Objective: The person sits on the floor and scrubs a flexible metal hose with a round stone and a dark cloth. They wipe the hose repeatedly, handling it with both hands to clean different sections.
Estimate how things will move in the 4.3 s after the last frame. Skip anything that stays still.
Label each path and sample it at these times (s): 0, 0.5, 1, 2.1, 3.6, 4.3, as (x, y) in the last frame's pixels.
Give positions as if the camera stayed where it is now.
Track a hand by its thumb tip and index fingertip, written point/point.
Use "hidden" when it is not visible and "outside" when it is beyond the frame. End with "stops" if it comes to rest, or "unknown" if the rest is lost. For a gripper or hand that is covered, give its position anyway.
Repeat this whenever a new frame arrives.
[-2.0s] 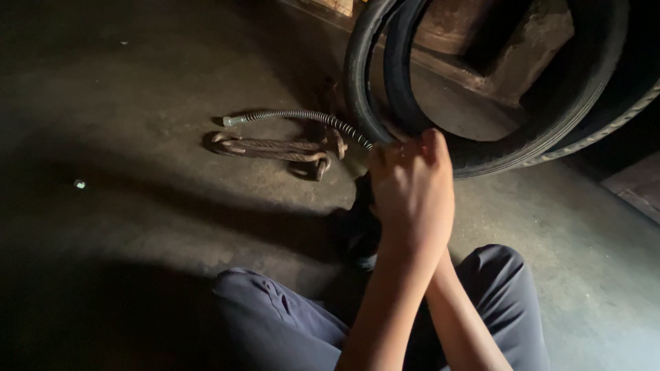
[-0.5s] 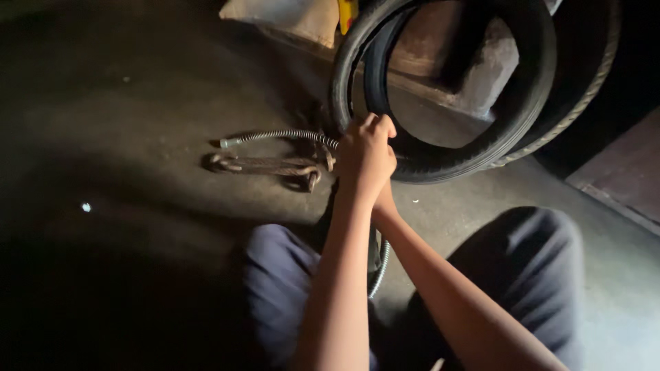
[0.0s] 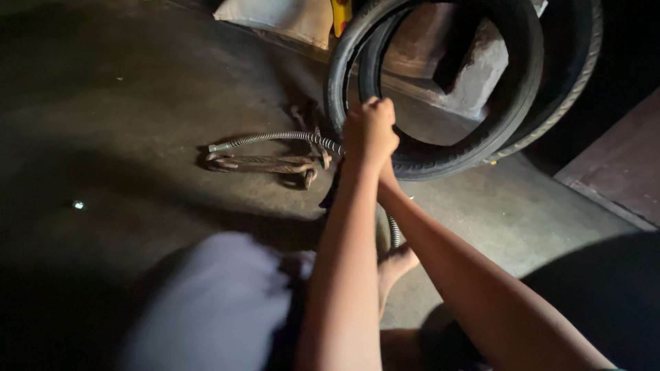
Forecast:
dark cloth: (334, 194) (334, 225) (342, 143) (335, 103) (378, 113) (358, 106)
left hand: (385, 123)/(389, 119) (324, 120)/(330, 111) (342, 141)/(341, 128) (345, 91)/(337, 85) (389, 99)/(374, 93) (359, 81)/(362, 99)
right hand: (348, 157)/(354, 141) (298, 148)/(312, 124) (313, 175)/(320, 151) (352, 140)/(339, 100) (371, 133)/(376, 118) (372, 135)/(368, 132)

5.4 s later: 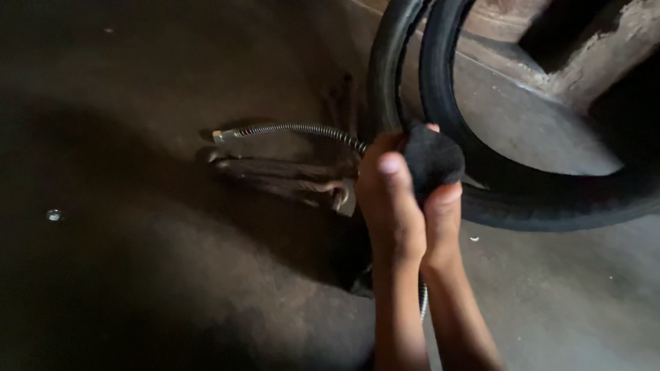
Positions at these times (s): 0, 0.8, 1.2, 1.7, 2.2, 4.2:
dark cloth: (431, 160) (446, 156) (465, 177) (496, 226) (462, 184) (387, 250)
left hand: (389, 156)/(419, 133) (434, 150)/(440, 122) (425, 158)/(446, 153) (567, 153)/(572, 151) (501, 173)/(494, 118) (507, 128)/(492, 133)
right hand: (453, 188)/(422, 158) (461, 154)/(430, 169) (479, 187)/(461, 165) (533, 176)/(513, 178) (493, 163)/(456, 175) (468, 160)/(471, 145)

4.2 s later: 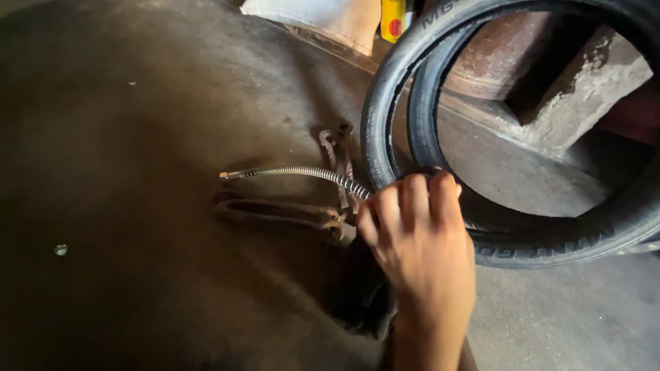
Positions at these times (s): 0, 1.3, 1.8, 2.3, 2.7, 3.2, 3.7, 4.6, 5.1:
dark cloth: (369, 278) (386, 237) (426, 177) (382, 207) (354, 176) (361, 187) (361, 184) (365, 181) (366, 179)
metal rod with round head: hidden (433, 189) (466, 197) (433, 211) (375, 213) (387, 210) (392, 216) (396, 213) (391, 203)
left hand: (457, 182)/(447, 186) (400, 244)/(390, 218) (413, 201)/(411, 181) (373, 224)/(370, 209) (345, 232)/(344, 220) (353, 231)/(357, 213) (352, 232)/(364, 225) (355, 219)/(370, 217) (361, 208)/(371, 201)
right hand: (435, 205)/(436, 193) (392, 198)/(405, 186) (453, 215)/(443, 188) (445, 231)/(412, 206) (432, 179)/(379, 178) (389, 213)/(377, 202) (402, 222)/(383, 211) (413, 212)/(389, 204) (410, 207)/(385, 202)

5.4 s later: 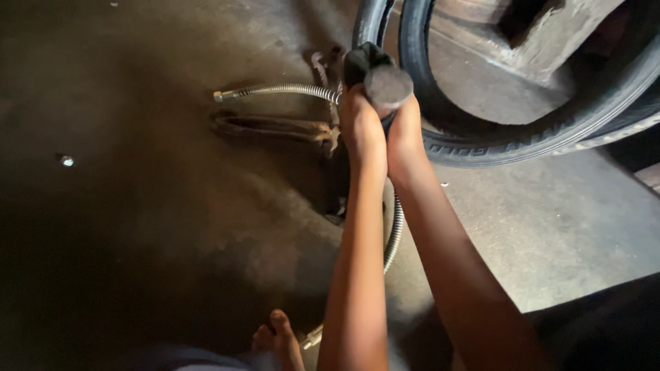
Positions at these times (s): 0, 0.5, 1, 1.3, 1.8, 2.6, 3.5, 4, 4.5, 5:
dark cloth: (363, 62) (385, 55) (382, 72) (386, 64) (372, 78) (362, 64) (393, 83) (384, 113) (385, 62) (354, 129)
metal rod with round head: (388, 90) (399, 102) (396, 125) (392, 117) (391, 124) (379, 116) (390, 130) (395, 147) (393, 110) (388, 140)
left hand: (355, 85)/(366, 75) (362, 91)/(372, 89) (356, 104)/(370, 102) (353, 102)/(355, 96) (348, 109)/(363, 114) (328, 101)/(334, 94) (356, 121)/(363, 115) (345, 142)/(352, 133) (345, 123)/(348, 120) (329, 142)/(336, 134)
right hand: (404, 79)/(381, 74) (426, 79)/(406, 73) (425, 88)/(409, 83) (438, 70)/(412, 55) (407, 96)/(389, 92) (455, 46)/(405, 55) (412, 109)/(398, 99) (417, 126)/(402, 115) (454, 68)/(426, 60) (401, 132)/(387, 123)

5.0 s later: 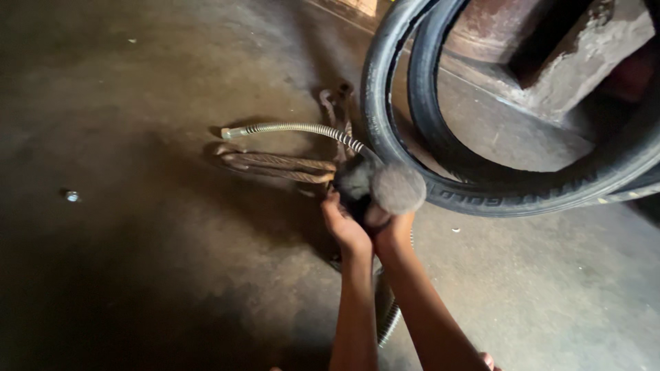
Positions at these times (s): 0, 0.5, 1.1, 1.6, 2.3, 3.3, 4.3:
dark cloth: (357, 180) (350, 141) (344, 124) (344, 165) (380, 120) (353, 183) (378, 191)
metal rod with round head: (394, 192) (385, 167) (371, 161) (372, 180) (400, 174) (381, 208) (422, 221)
left hand: (331, 195)/(338, 185) (318, 183)/(328, 181) (308, 174)/(319, 172) (328, 190)/(333, 173) (339, 177)/(348, 175) (334, 202)/(342, 188) (352, 205)/(363, 189)
right hand: (408, 184)/(392, 174) (434, 136)/(398, 139) (426, 119)/(390, 122) (398, 159)/(377, 153) (464, 125)/(431, 124) (377, 173)/(362, 168) (382, 197)/(370, 190)

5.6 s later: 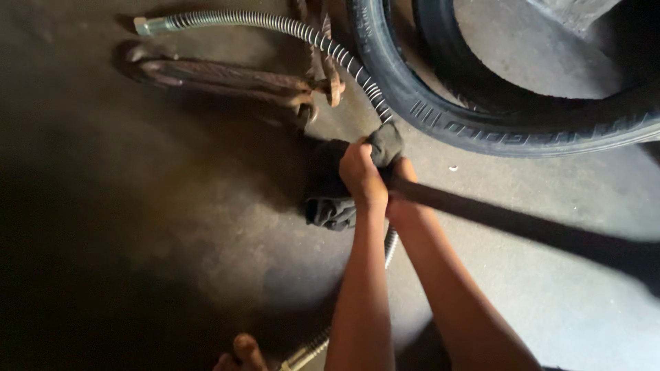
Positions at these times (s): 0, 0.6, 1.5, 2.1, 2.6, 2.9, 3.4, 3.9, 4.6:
dark cloth: (382, 149) (478, 80) (606, 82) (520, 74) (574, 27) (338, 220) (446, 101) (415, 98) (367, 124)
metal rod with round head: (516, 225) (474, 154) hidden hidden hidden hidden (470, 8) outside (416, 22)
left hand: (363, 142)/(373, 140) (416, 75)/(429, 73) outside/(558, 65) (527, 47)/(493, 61) (580, 5)/(522, 39) outside outside outside outside
right hand: (389, 149)/(373, 145) (481, 94)/(443, 70) outside/(557, 109) outside/(540, 72) outside/(573, 64) outside outside outside outside

